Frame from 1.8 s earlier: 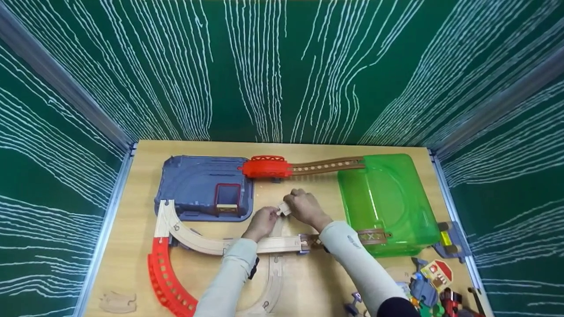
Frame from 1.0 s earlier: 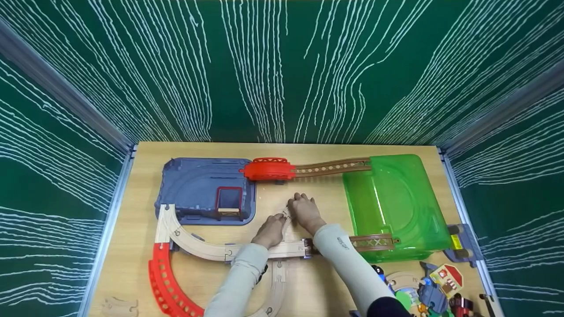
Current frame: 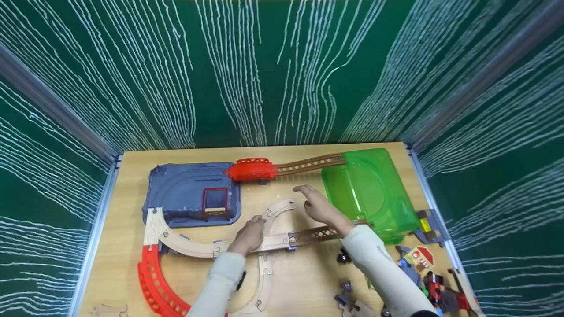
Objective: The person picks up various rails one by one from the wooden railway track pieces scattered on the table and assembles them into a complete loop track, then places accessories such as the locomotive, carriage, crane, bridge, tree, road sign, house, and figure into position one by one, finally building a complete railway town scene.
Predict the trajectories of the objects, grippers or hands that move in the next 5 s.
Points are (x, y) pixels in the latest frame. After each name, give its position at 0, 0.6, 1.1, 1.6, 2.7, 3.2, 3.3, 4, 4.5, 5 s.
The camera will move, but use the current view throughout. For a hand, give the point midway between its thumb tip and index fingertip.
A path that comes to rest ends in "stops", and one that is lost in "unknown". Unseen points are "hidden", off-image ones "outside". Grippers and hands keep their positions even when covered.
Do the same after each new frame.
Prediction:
curved wooden track piece: hidden hidden hidden hidden (357, 279) (315, 285) (308, 278) (301, 199) stops
left hand: (276, 221) (260, 274) (270, 306) (267, 308) (316, 278) (319, 274) (311, 267) (288, 205) (283, 209) (281, 215)
right hand: (313, 195) (392, 234) (420, 276) (394, 259) (363, 276) (332, 288) (328, 280) (314, 200) stops

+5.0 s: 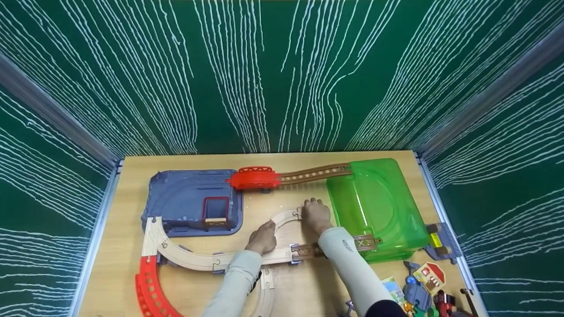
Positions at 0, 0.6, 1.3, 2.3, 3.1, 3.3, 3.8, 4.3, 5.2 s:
short straight wooden track piece: outside outside outside outside outside outside outside (368, 310) outside
left hand: (284, 227) (284, 227) (272, 228) (274, 309) outside outside outside outside outside
right hand: (319, 209) (317, 211) (334, 196) (491, 307) outside outside outside (385, 312) outside

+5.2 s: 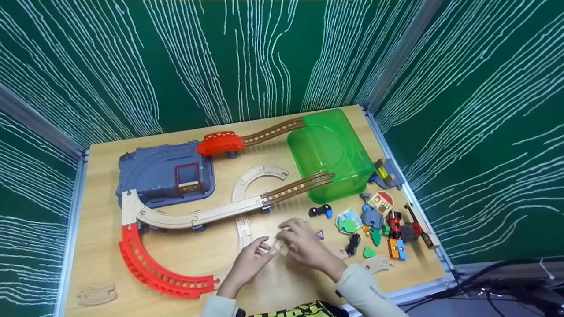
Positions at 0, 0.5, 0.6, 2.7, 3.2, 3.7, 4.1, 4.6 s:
short straight wooden track piece: (280, 244) (264, 225) (265, 222) (290, 186) (295, 206) (334, 226) (369, 239) hidden
left hand: (283, 242) (272, 229) (274, 228) (250, 239) (257, 244) (258, 256) (257, 261) (255, 262)
right hand: (294, 240) (281, 219) (281, 221) (308, 179) (307, 205) (347, 226) (381, 240) unknown

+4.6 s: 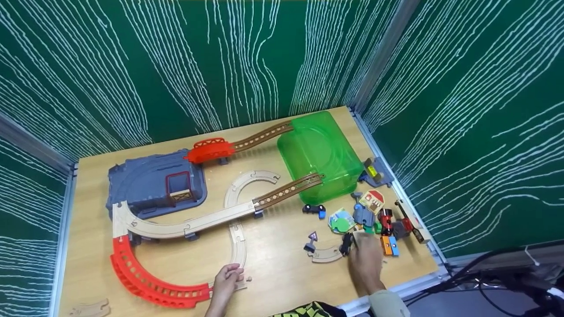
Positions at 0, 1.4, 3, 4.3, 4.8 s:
curved wooden track piece: (326, 255) (292, 230) (282, 182) hidden (283, 183)
left hand: (249, 267) (261, 246) (260, 241) stops

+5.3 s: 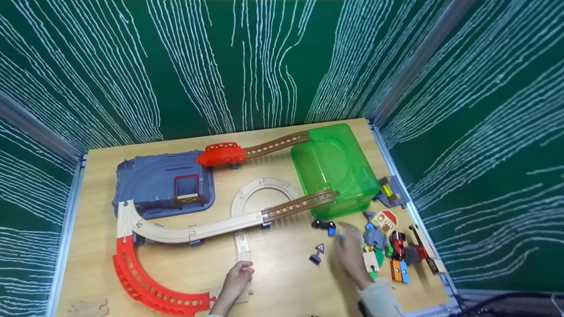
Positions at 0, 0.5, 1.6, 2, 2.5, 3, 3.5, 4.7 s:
short straight wooden track piece: (371, 262) (371, 262) (320, 236) (302, 218) stops
left hand: (263, 265) (257, 279) (251, 282) (249, 278) (249, 271) (256, 263) (253, 267) (252, 268)
right hand: (347, 228) (397, 255) (332, 235) (312, 215) (307, 214) stops

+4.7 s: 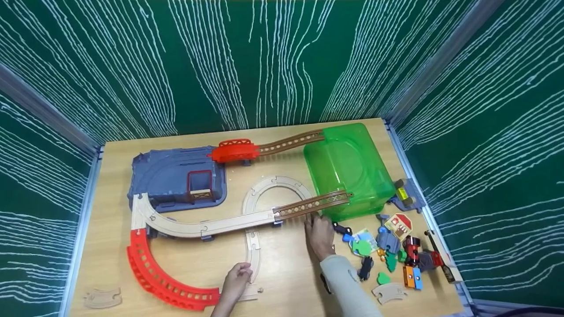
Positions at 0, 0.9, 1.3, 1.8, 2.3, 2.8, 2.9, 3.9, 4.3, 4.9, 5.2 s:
gray-blue plastic track accessory: (389, 241) (389, 241) (389, 241) (389, 241) (387, 239) (366, 236) (357, 236) (318, 240) (315, 234) stops
left hand: (262, 266) (265, 273) (265, 281) (262, 279) (261, 278) (264, 276) (264, 277) (262, 278) stops
right hand: (319, 216) (331, 231) (384, 245) (399, 239) (399, 236) (374, 231) (364, 231) (327, 237) (325, 230) stops

